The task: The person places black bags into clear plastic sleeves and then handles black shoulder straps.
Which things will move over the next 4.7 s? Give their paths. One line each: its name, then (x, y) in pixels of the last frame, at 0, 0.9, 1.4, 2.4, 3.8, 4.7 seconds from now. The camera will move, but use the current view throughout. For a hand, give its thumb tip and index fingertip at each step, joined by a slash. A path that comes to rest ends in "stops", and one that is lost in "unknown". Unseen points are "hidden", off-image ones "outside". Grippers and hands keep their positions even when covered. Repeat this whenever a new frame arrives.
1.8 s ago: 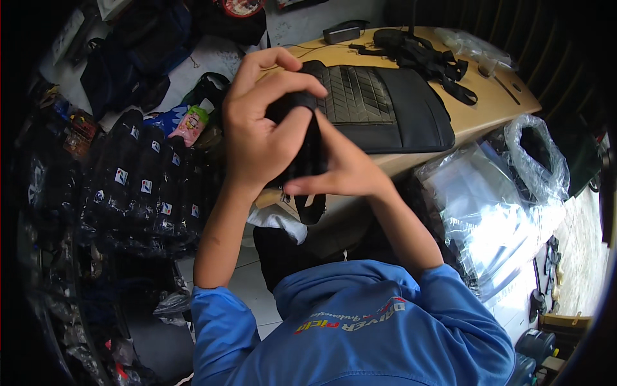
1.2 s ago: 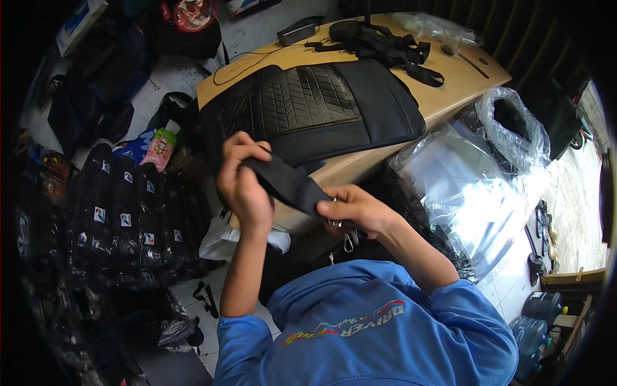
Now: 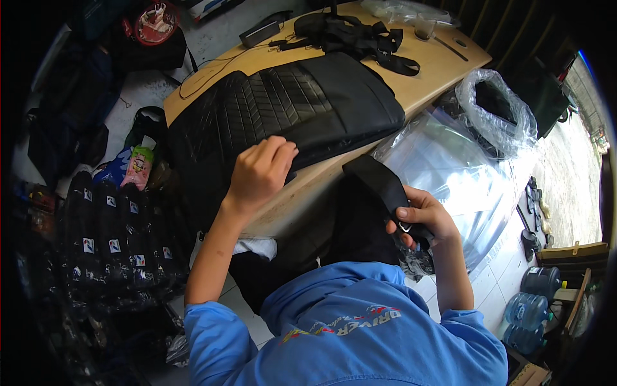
black bag with chevron quilted panel: (308, 109) (323, 114) (315, 102) (322, 139) (320, 121) (320, 121)
clear plastic sleeve: (453, 183) (453, 183) (453, 183) (453, 183) (460, 185) (315, 103)
left hand: (295, 152)/(292, 146) (316, 154)/(314, 149) (400, 98)/(401, 94) (394, 90)/(394, 83) (430, 190)/(432, 163) (262, 224)/(263, 216)
right hand: (400, 207)/(385, 196) (383, 151)/(374, 153) (406, 119)/(403, 109) (290, 235)/(290, 221) (483, 185)/(490, 178) unknown

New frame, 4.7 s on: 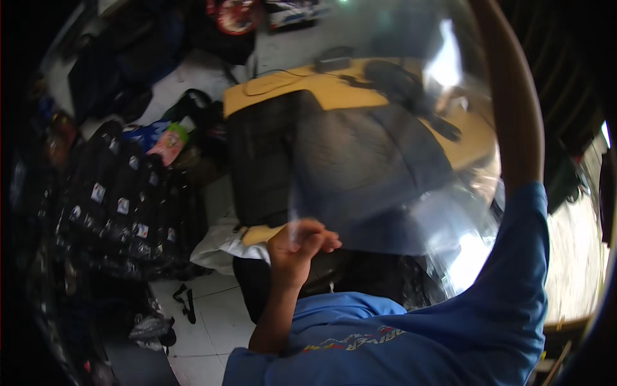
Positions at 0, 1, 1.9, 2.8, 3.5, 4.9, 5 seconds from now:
clear plastic sleeve: (395, 145) (230, 131) (266, 131) (297, 128) (295, 128) (329, 147) (323, 150)
left hand: (316, 232)/(319, 225) (167, 51)/(166, 53) (264, 99)/(261, 92) (293, 123)/(301, 113) (290, 129)/(296, 116) (340, 159)/(326, 129) (343, 186)/(322, 155)

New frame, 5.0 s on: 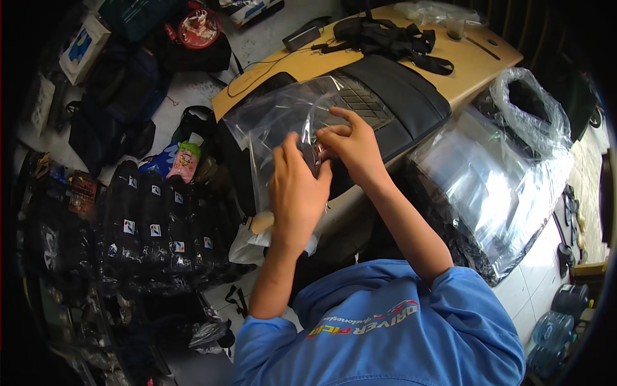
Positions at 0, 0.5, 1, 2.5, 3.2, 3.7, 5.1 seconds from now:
black bag with chevron quilted panel: (381, 108) (381, 108) (381, 108) (381, 108) (381, 108) (377, 125) (420, 178)
clear plastic sleeve: (284, 125) (287, 133) (295, 125) (269, 115) (260, 96) (263, 100) (265, 115)
left hand: (323, 153)/(292, 130) (253, 130)/(251, 124) (361, 148)/(369, 129) (362, 138)/(355, 132) (289, 102)/(289, 90) (305, 104)/(304, 97) (314, 121)/(314, 113)
right hand: (320, 132)/(330, 111) (353, 141)/(364, 100) (300, 133)/(295, 124) (261, 117)/(250, 77) (297, 117)/(281, 108) (404, 83)/(425, 70) (507, 172)/(499, 153)

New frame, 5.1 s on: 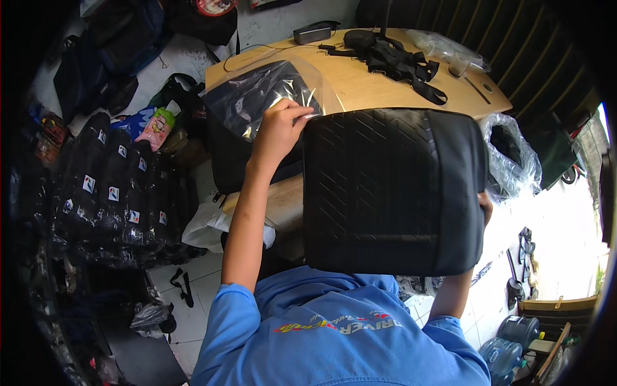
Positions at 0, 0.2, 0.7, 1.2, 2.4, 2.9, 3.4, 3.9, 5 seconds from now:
black bag with chevron quilted panel: (393, 191) (374, 183) (368, 182) (367, 168) (373, 167) (371, 160) (373, 161) (367, 160) (371, 154)
clear plastic sleeve: (265, 96) (266, 96) (271, 94) (273, 93) (271, 89) (263, 95) (261, 97) (240, 102) (245, 112)
left hand: (311, 115)/(313, 107) (316, 122)/(316, 113) (325, 123)/(328, 114) (299, 128)/(298, 124) (276, 113)/(276, 108) (285, 148)/(283, 132) (295, 140)/(290, 140) (325, 61)/(319, 61) (334, 73)/(323, 76)
right hand: (478, 199)/(473, 182) (454, 191)/(441, 187) (445, 192)/(433, 187) (442, 193)/(430, 188) (436, 206)/(429, 197) (433, 203)/(426, 195) (420, 202)/(406, 195) (418, 202)/(412, 191) (424, 189)/(418, 176)

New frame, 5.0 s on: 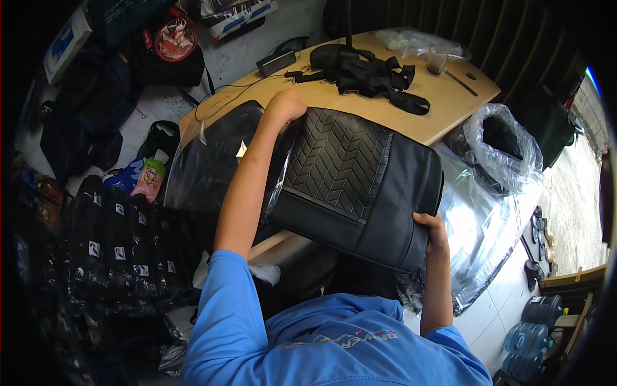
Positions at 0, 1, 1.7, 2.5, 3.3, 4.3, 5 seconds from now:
black bag with chevron quilted panel: (355, 185) (353, 179) (350, 183) (352, 179) (338, 184) (346, 187) (357, 180)
clear plastic sleeve: (222, 164) (224, 165) (225, 169) (232, 179) (229, 162) (249, 134) (255, 140)
left hand: (303, 103)/(292, 109) (295, 106)/(307, 102) (293, 106)/(298, 106) (281, 115)/(280, 117) (297, 101)/(298, 96) (268, 169)/(250, 162) (349, 87)/(336, 98)
right hand: (416, 214)/(408, 198) (419, 198)/(410, 180) (418, 172)/(416, 166) (417, 155)/(415, 142) (412, 164)/(410, 154) (400, 200)/(403, 188) (412, 173)/(411, 161)

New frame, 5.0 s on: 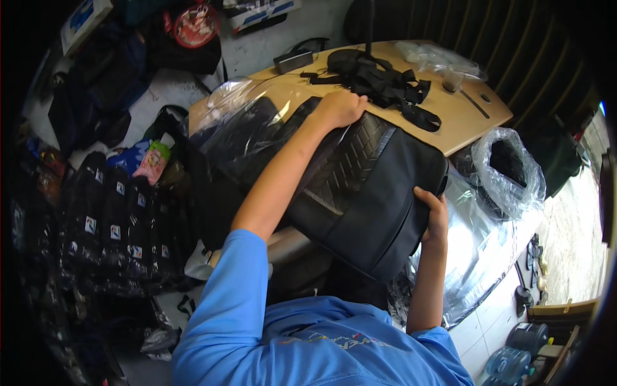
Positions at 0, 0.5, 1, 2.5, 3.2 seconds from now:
black bag with chevron quilted panel: (362, 188) (321, 165) (314, 171) (309, 157) (306, 149)
clear plastic sleeve: (265, 135) (264, 135) (269, 133) (275, 132) (279, 125)
left hand: (365, 94)/(351, 104) (384, 82)/(373, 95) (339, 137)/(335, 128) (277, 162)/(286, 163) (296, 153)/(296, 132)
right hand: (417, 188)/(417, 176) (393, 154)/(396, 140) (369, 177)/(364, 170) (330, 183)/(330, 167) (306, 181)/(311, 165)

